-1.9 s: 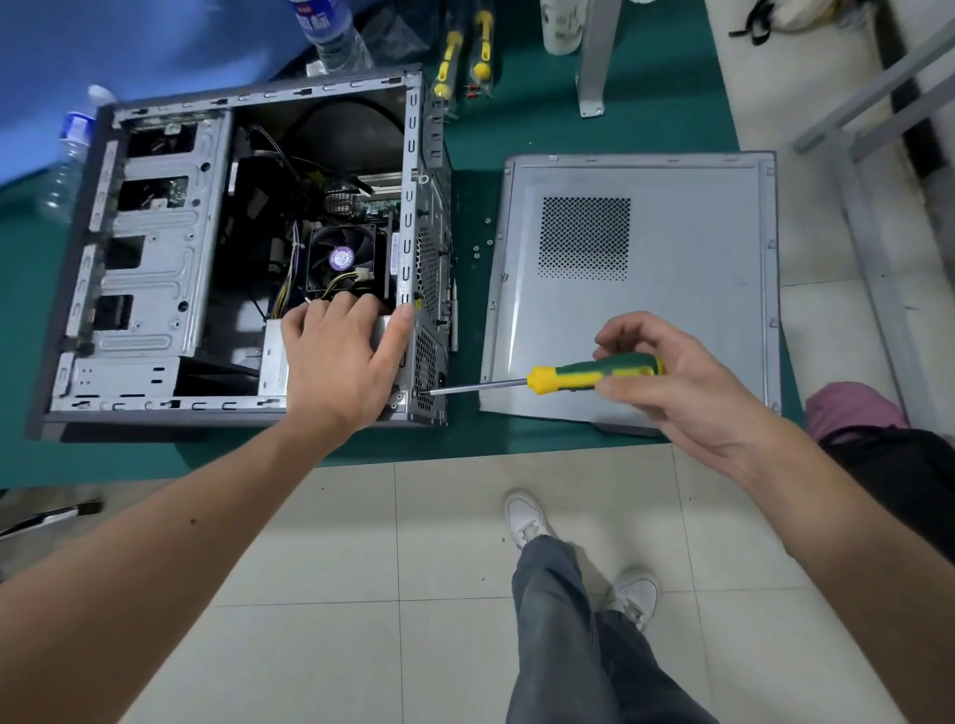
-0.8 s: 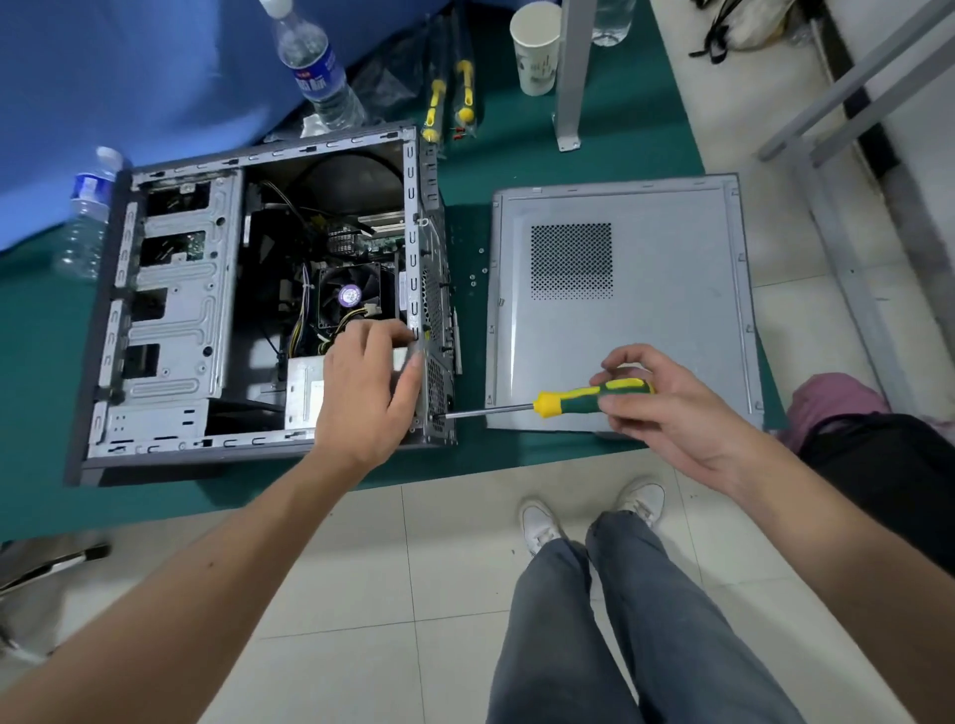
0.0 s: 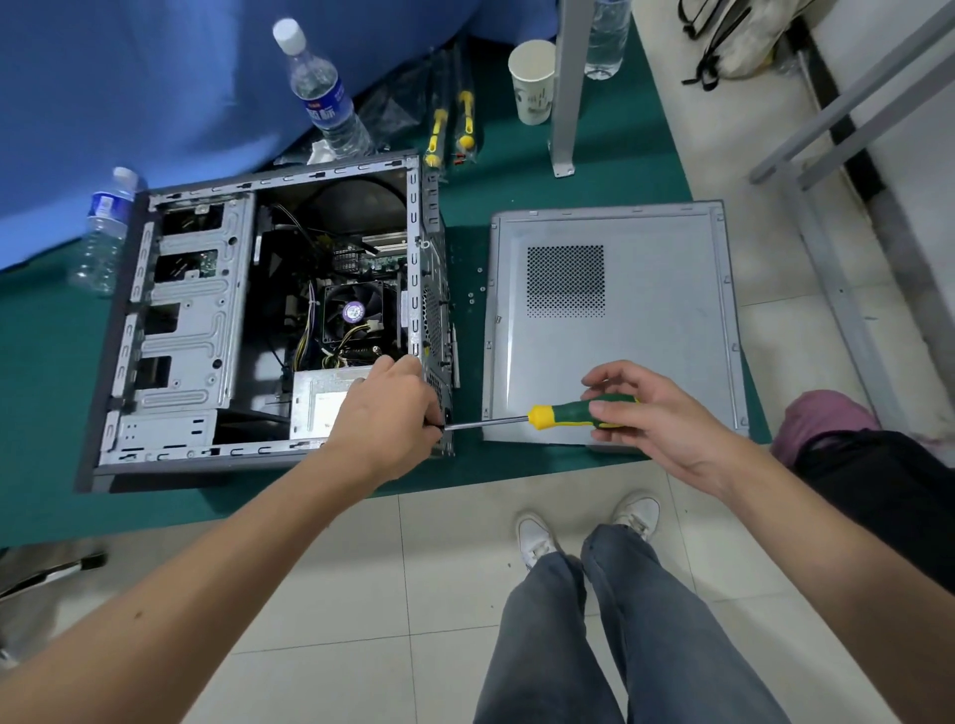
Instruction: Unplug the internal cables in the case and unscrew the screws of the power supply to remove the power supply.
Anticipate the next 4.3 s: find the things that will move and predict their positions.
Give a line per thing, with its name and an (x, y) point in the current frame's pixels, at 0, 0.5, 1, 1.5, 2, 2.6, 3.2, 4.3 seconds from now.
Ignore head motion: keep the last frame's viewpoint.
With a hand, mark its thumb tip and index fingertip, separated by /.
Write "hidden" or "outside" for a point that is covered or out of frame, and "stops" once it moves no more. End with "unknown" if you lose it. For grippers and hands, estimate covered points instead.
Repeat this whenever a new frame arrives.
green and yellow screwdriver: (546, 417) (545, 418) (547, 427) (546, 429) (545, 419) (544, 422) (543, 423) (507, 321)
left hand: (437, 415)/(440, 412) (435, 423)/(441, 408) (432, 426)/(439, 412) (432, 423)/(438, 411) (431, 421)/(437, 414) (431, 423)/(436, 412) (431, 416)/(440, 411) (475, 341)/(477, 359)
right hand: (592, 409)/(585, 387) (592, 413)/(583, 400) (594, 423)/(583, 417) (594, 422)/(583, 417) (582, 423)/(580, 404) (583, 407)/(579, 410) (577, 410)/(574, 407) (476, 354)/(482, 354)

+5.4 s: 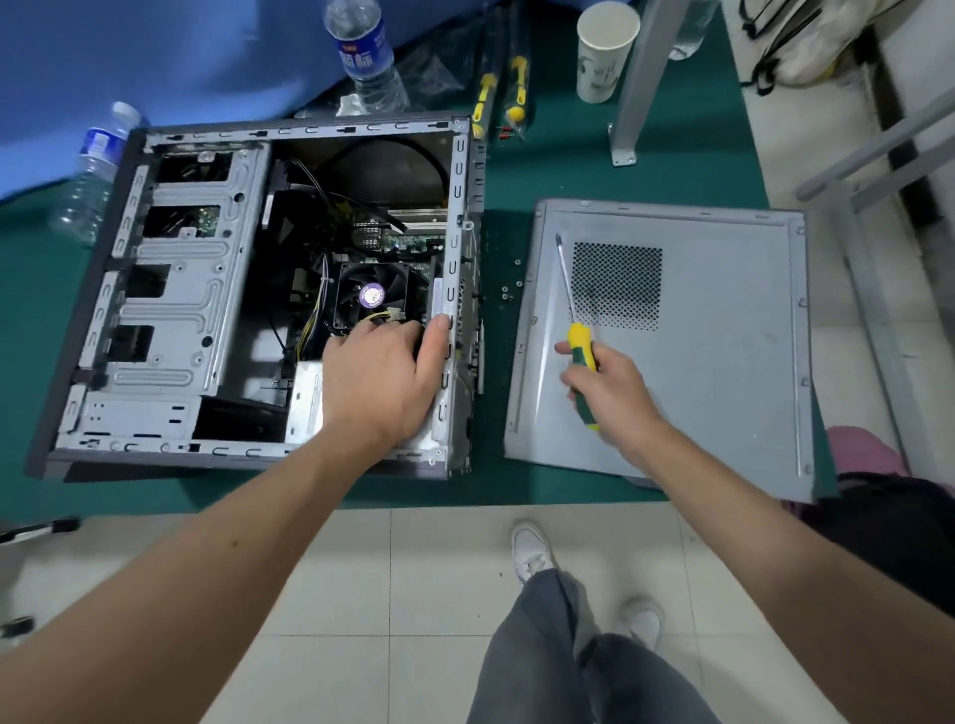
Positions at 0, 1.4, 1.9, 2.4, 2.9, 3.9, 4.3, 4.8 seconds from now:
green and yellow screwdriver: (579, 336) (570, 458) (570, 459) (570, 458) (570, 456) (570, 454) (570, 454) (570, 464)
right hand: (565, 386)/(557, 363) (598, 429)/(588, 438) (610, 432)/(603, 449) (607, 453)/(607, 437) (609, 456)/(610, 434) (610, 461)/(613, 424) (612, 461)/(615, 422) (609, 481)/(601, 445)

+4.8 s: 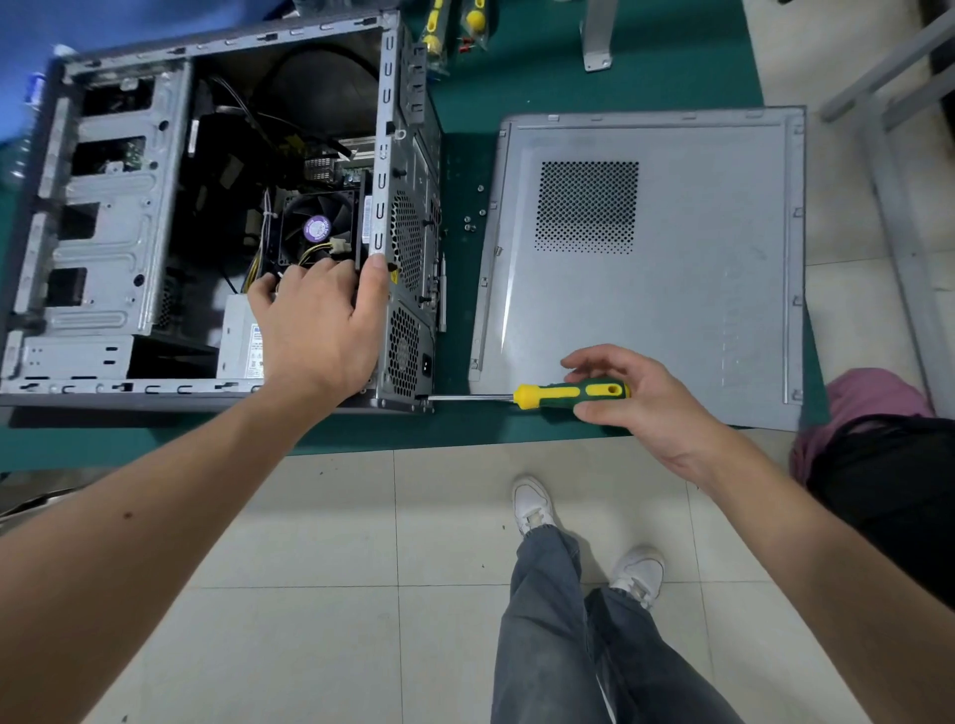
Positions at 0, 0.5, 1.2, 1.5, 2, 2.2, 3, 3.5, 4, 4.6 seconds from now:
green and yellow screwdriver: (530, 397) (536, 397) (458, 364) (466, 369) (454, 361) (453, 360) (487, 349) (447, 258) (245, 191) (114, 209)
left hand: (371, 255)/(358, 323) (369, 254)/(357, 322) (369, 257)/(358, 322) (370, 257)/(358, 320) (369, 257)/(358, 321) (370, 256)/(358, 321) (372, 260)/(362, 322) (358, 257)/(356, 284) (208, 258)/(204, 290) (97, 248)/(74, 276)
right hand: (572, 413)/(561, 375) (528, 454)/(523, 438) (417, 397)/(430, 406) (418, 398)/(429, 401) (413, 402)/(425, 402) (412, 404)/(425, 404) (442, 376)/(444, 380) (407, 289)/(410, 288) (340, 196)/(379, 178) (354, 248)/(397, 173)

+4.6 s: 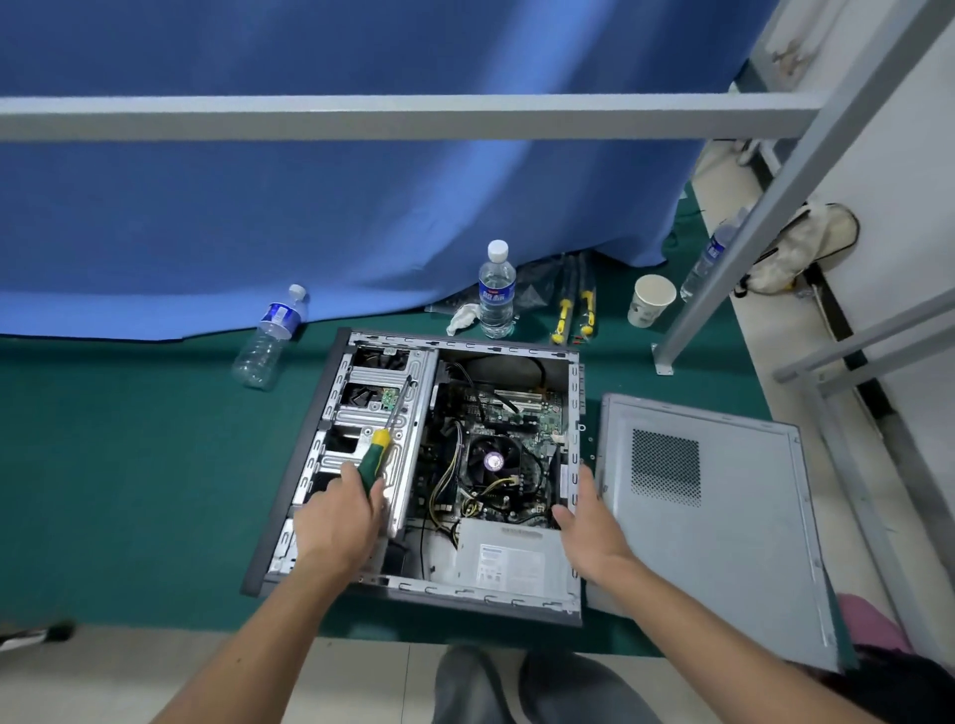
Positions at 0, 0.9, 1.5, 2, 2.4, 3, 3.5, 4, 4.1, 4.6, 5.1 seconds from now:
grey metal power supply: (512, 561) (500, 558) (497, 555) (491, 555) (481, 553) (471, 551) (475, 542) (475, 533) (476, 534) (478, 521) (476, 471)
left hand: (379, 472)/(355, 487) (516, 526)/(479, 498) (487, 518)/(462, 505) (475, 519)/(458, 505) (475, 514)/(458, 505) (471, 515)/(450, 514) (474, 505)/(451, 510) (472, 495)/(455, 502) (472, 496)/(455, 501) (482, 487)/(457, 486) (467, 516)/(470, 416)
right hand: (560, 502)/(584, 455) (563, 503)/(560, 558) (563, 504)/(566, 537) (553, 509)/(576, 528) (501, 523)/(519, 503) (486, 520)/(514, 520) (491, 508)/(514, 512) (491, 498)/(514, 502) (491, 499)/(515, 503) (490, 482)/(524, 485) (475, 516)/(525, 420)

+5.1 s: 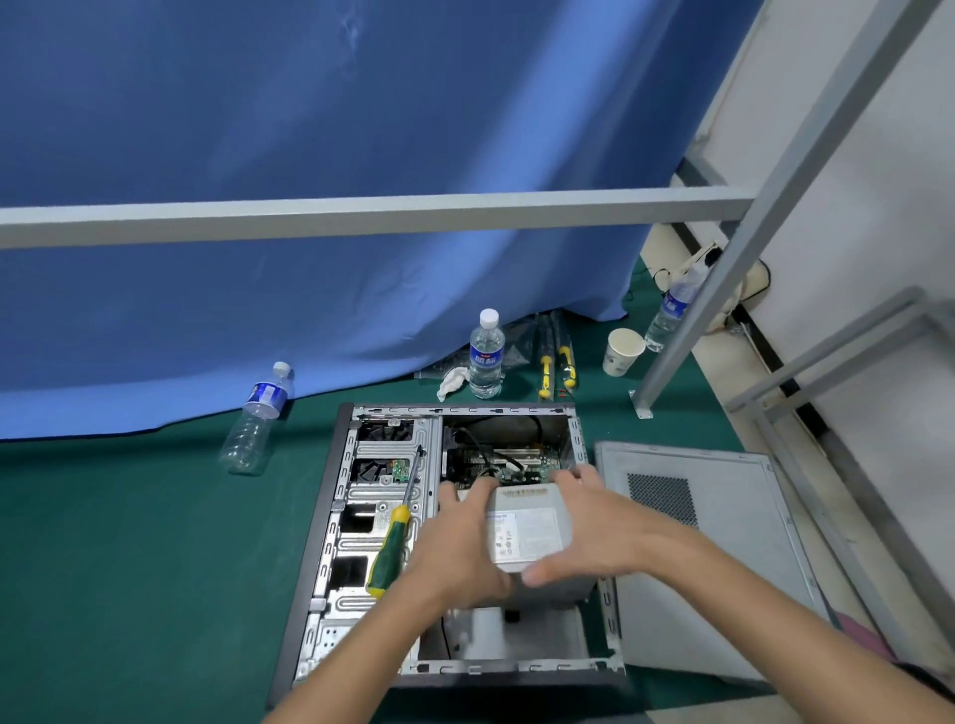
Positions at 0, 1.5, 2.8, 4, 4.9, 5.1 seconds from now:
grey metal power supply: (525, 537) (728, 442) (740, 449) (668, 452) stops
left hand: (511, 584)/(497, 482) (718, 488)/(697, 372) (697, 481)/(667, 385) (584, 540)/(584, 431) (397, 458)/(378, 424) (373, 468)/(353, 438)
right hand: (527, 583)/(548, 479) (786, 490)/(789, 341) (777, 469)/(741, 374) (659, 477)/(644, 405) (564, 477)/(588, 446) (567, 478)/(589, 445)

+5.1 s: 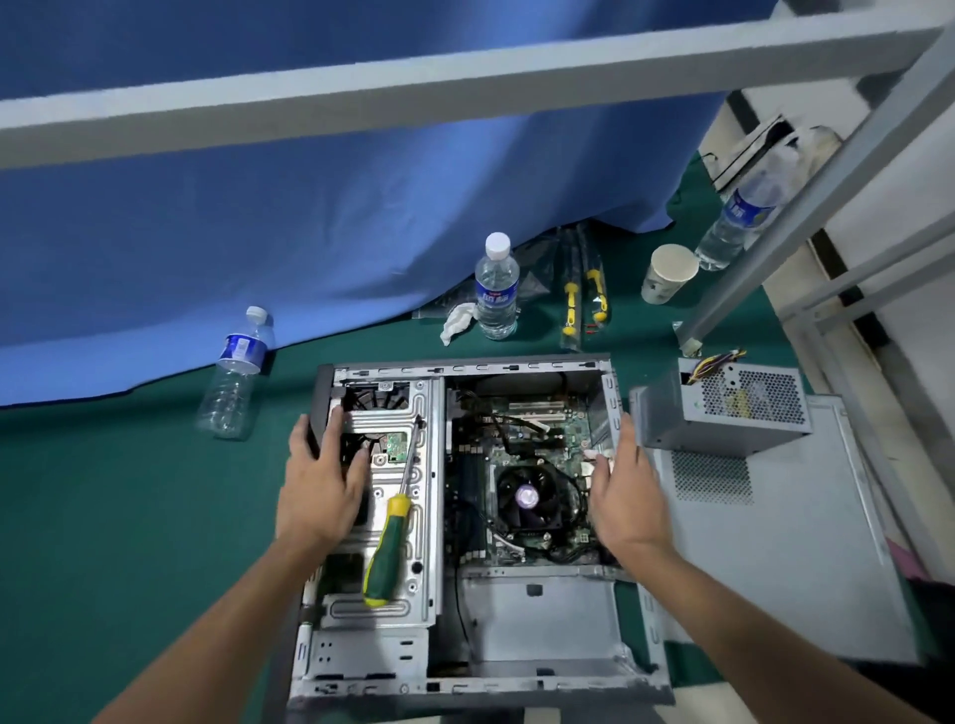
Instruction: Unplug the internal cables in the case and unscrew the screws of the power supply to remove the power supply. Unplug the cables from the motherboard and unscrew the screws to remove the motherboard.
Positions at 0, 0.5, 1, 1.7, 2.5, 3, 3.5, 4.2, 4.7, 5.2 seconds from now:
black cable with white tag: (543, 463) (543, 463) (543, 463) (543, 463) (543, 463) (527, 458) (501, 483) (504, 445) (458, 417) (466, 407)
left hand: (362, 448)/(337, 410) (369, 460)/(364, 427) (369, 419)/(385, 376) (386, 413)/(392, 379) stops
right hand: (599, 452)/(628, 410) (603, 455)/(626, 417) (605, 457)/(627, 421) (601, 459)/(631, 416) (559, 560)/(541, 549) (541, 517)/(509, 508) (497, 528)/(499, 532) (500, 427)/(517, 444) (464, 398)/(474, 403) (468, 390)/(460, 384)

